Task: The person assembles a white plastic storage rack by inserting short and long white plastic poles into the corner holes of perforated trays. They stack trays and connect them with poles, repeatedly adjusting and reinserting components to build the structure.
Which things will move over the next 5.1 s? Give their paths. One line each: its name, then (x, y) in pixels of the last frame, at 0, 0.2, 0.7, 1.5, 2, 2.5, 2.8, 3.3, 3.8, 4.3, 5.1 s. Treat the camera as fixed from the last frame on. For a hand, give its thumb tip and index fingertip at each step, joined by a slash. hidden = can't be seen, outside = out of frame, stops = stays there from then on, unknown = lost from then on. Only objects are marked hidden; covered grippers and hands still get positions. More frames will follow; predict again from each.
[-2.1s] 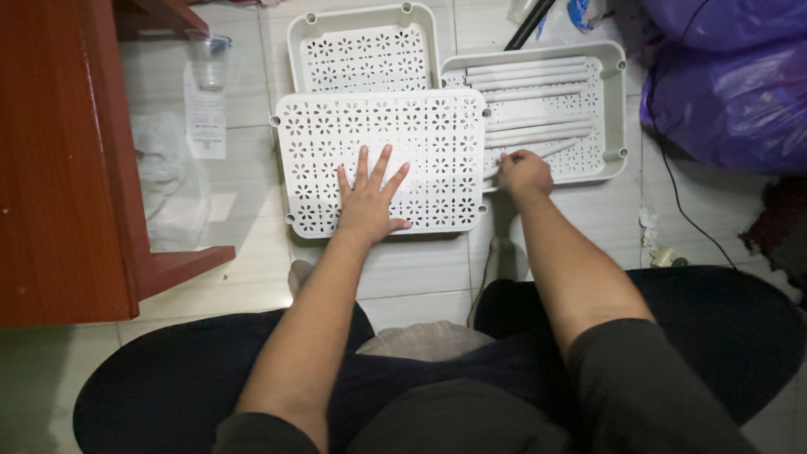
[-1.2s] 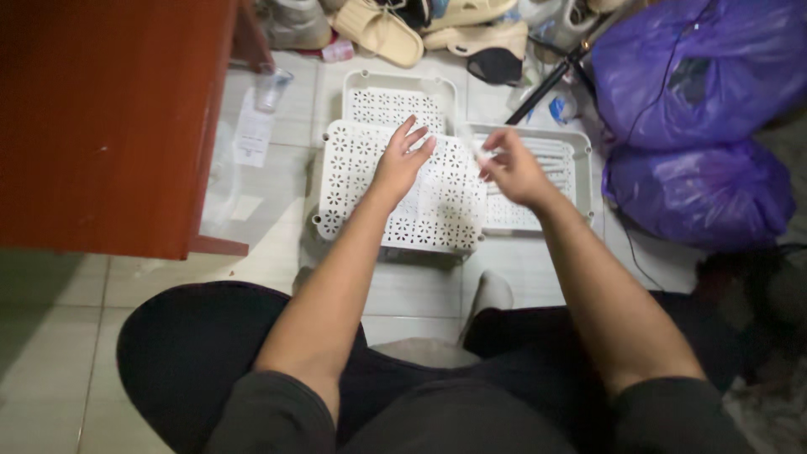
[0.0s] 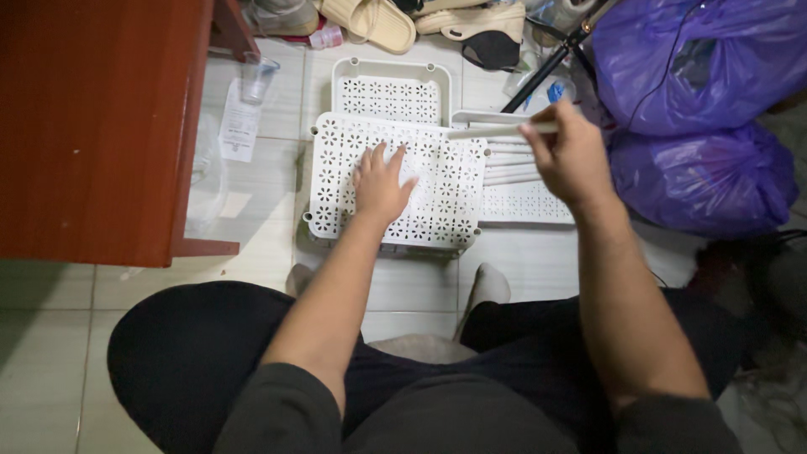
white plastic pole: (502, 130) (522, 134) (520, 143) stops
white plastic pole: (514, 179) (514, 179) (514, 179) (514, 179) (514, 179) (514, 179) (514, 179) (514, 179) (514, 179) (522, 184) (489, 232)
left hand: (417, 181)/(401, 147) (415, 220)/(397, 162) stops
right hand: (523, 127)/(540, 124) (533, 128)/(553, 126) (528, 135)/(546, 133) (529, 135)/(547, 133) (519, 138)/(539, 136) (515, 129)/(538, 134) (512, 129)/(533, 125) (517, 191)/(523, 181) (480, 199)/(490, 180) (484, 199)/(490, 205) (484, 246)/(494, 250)

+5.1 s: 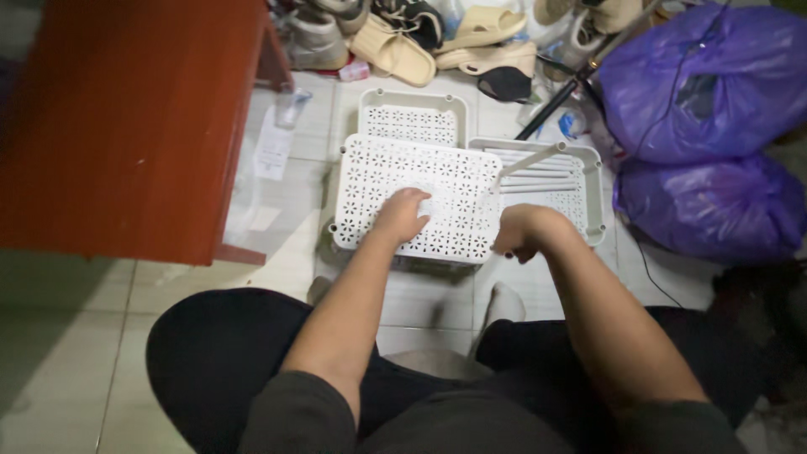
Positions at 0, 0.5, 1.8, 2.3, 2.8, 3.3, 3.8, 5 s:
white plastic pole: (507, 240) (432, 205) (341, 139) (348, 127) stops
white plastic pole: hidden hidden hidden (543, 184) (543, 184) (544, 182) (542, 217) (379, 183)
left hand: (429, 219)/(429, 192) (414, 195)/(419, 185) (347, 159)/(342, 151) (358, 188)/(339, 189) (375, 193)/(345, 186) (375, 190)/(344, 183) (363, 194)/(341, 182) (291, 204)/(328, 203)
right hand: (502, 253)/(512, 257) (429, 199)/(427, 203) (477, 219)/(499, 213) (482, 212)/(504, 213) (513, 198)/(507, 208) (508, 204)/(506, 189) (519, 201)/(520, 197) (353, 220)/(353, 215)

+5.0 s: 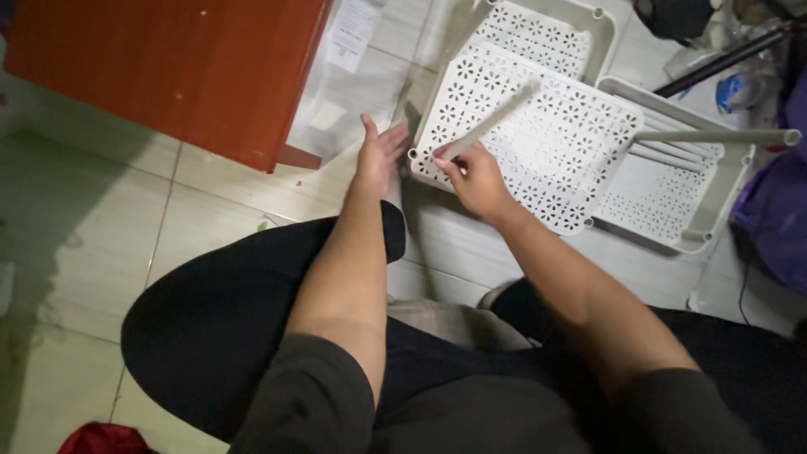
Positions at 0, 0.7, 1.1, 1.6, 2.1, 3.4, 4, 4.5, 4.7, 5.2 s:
white plastic pole: (487, 124) (429, 157) (426, 161) (442, 167) (434, 172) (453, 169) stops
white plastic pole: hidden hidden hidden hidden hidden (704, 172) (704, 172) (666, 180) (666, 192) (705, 240)
left hand: (364, 116)/(405, 122) (413, 137)/(422, 128) (418, 158)/(421, 147) (427, 160)/(437, 156) (421, 157)/(421, 163) (440, 223)/(420, 210) (560, 236)/(596, 230) (550, 231)/(595, 226) (550, 227)/(592, 222) (573, 250)/(607, 210)
right hand: (440, 163)/(440, 156) (420, 165)/(415, 161) (421, 165)/(418, 154) (426, 168)/(421, 168) (424, 159)/(425, 181) (548, 228)/(550, 213) (622, 192)/(625, 164) (606, 184)/(605, 173) (619, 184)/(618, 174) (659, 200)/(634, 187)

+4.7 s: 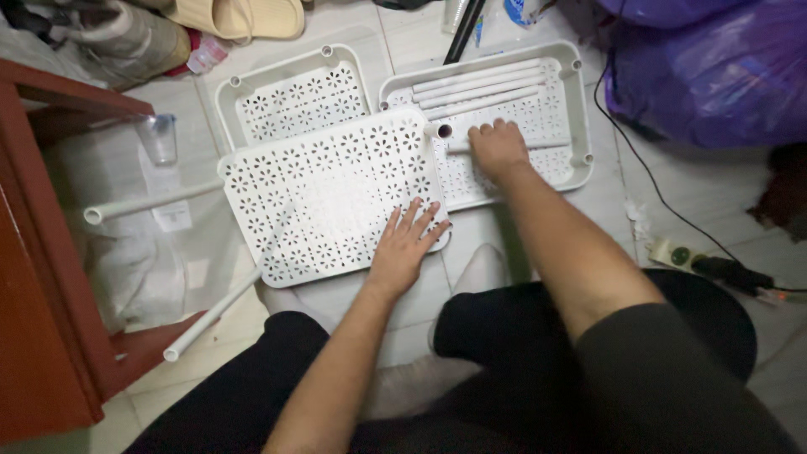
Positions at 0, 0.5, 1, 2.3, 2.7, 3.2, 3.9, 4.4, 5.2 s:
white plastic pole: (436, 130) (436, 130) (436, 130) (436, 130) (436, 130) (436, 130) (436, 130) (456, 115) (537, 79)
white plastic pole: (156, 199) (156, 199) (156, 199) (156, 199) (156, 199) (156, 199) (156, 199) (145, 184) (26, 229)
white plastic pole: (214, 314) (214, 314) (214, 314) (214, 314) (214, 314) (214, 314) (214, 314) (204, 308) (192, 399)
white plastic pole: (507, 146) (491, 227) (497, 246) (476, 238) (481, 235) (498, 231) (498, 231) (502, 227) (576, 231)
left hand: (416, 243)/(448, 220) (445, 254)/(445, 207) (434, 252)/(442, 203) (413, 225)/(442, 192) (417, 227)/(440, 193) (338, 277)/(350, 260) (243, 201)/(272, 190) (262, 208)/(278, 197) (235, 231)/(242, 204)
right hand: (480, 150)/(476, 139) (465, 187)/(440, 186) (458, 231)/(447, 224) (452, 225)/(460, 213) (457, 227)/(458, 213) (500, 213)/(493, 188) (469, 143)/(456, 143) (472, 137)/(452, 142) (525, 128)/(479, 126)

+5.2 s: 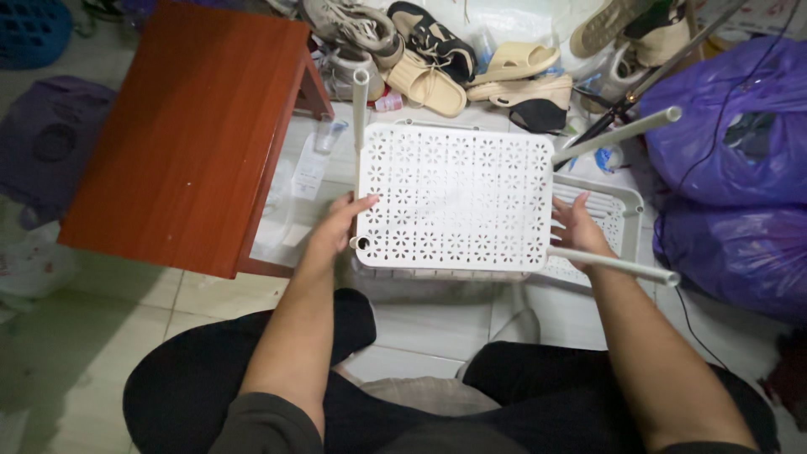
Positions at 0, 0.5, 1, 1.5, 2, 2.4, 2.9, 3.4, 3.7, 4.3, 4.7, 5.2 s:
white perforated tray with rim frame: (454, 199) (449, 141) (415, 87) (238, 80) (159, 126) (163, 131) (174, 126) (176, 124) (184, 115) stops
white plastic pole: (614, 136) outside outside outside outside outside outside outside outside outside hidden hidden
white plastic pole: (359, 111) (371, 34) (244, 20) outside outside outside outside outside outside outside hidden hidden
white plastic pole: (362, 245) (474, 165) (424, 100) (181, 103) (60, 163) (49, 171) (69, 183) (64, 175) (103, 180) stops
white plastic pole: (612, 264) (639, 74) outside outside outside outside outside outside outside hidden hidden hidden
white perforated tray with wheels: (397, 241) (397, 241) (397, 241) (397, 241) (397, 241) (397, 241) (397, 241) (397, 241) (397, 241) (397, 241) (443, 172) (440, 183)
left hand: (373, 199)/(374, 192) (401, 170)/(389, 148) (355, 146)/(341, 116) (185, 176)/(196, 155) (109, 221)/(151, 217) (110, 221)/(154, 224) (122, 218)/(167, 243) (135, 223)/(147, 240) (180, 238)/(173, 246) (394, 218)/(383, 204) (395, 250)/(390, 224) (406, 254)/(392, 221)
right hand: (585, 194)/(547, 198) (566, 191)/(561, 192) (455, 201)/(454, 180) (323, 195)/(321, 173) (253, 219)/(253, 203) (249, 218)/(253, 201) (253, 219)/(278, 188) (269, 214)/(289, 186) (325, 206)/(328, 189) (460, 244)/(459, 236) (474, 255)/(477, 253) (480, 266)/(480, 269)

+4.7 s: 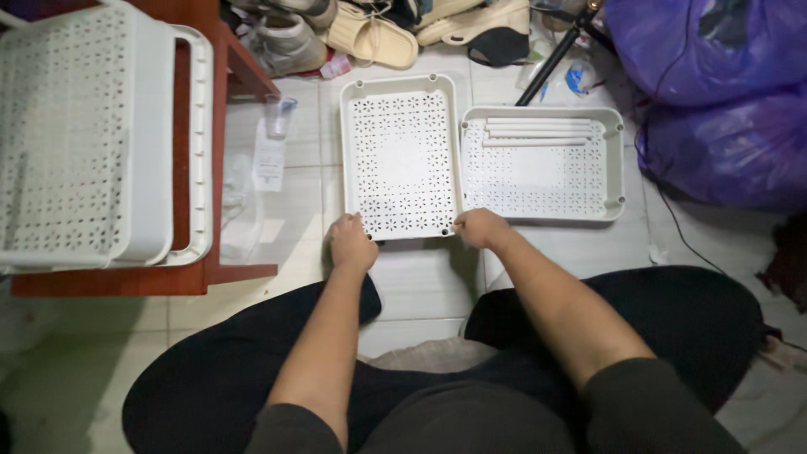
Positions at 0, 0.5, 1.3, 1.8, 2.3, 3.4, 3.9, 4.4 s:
white perforated tray with wheels: (402, 158) (405, 164) (409, 187) stops
white plastic pole: (535, 143) (535, 143) (535, 143) (535, 143) (536, 155) (472, 156) (475, 181) (447, 195)
left hand: (371, 241)/(360, 214) (383, 244)/(362, 210) (395, 242)/(391, 219) (415, 264)/(415, 245) (404, 263)/(416, 251) (446, 224)/(430, 194) (447, 231)/(443, 230) (385, 194)/(389, 193)
right hand: (454, 230)/(457, 227) (463, 239)/(463, 242) (487, 181)/(491, 162) (488, 180)/(486, 154) (498, 178)/(488, 158) (469, 113)/(477, 90) (485, 159)/(499, 124) (489, 179)/(487, 175)

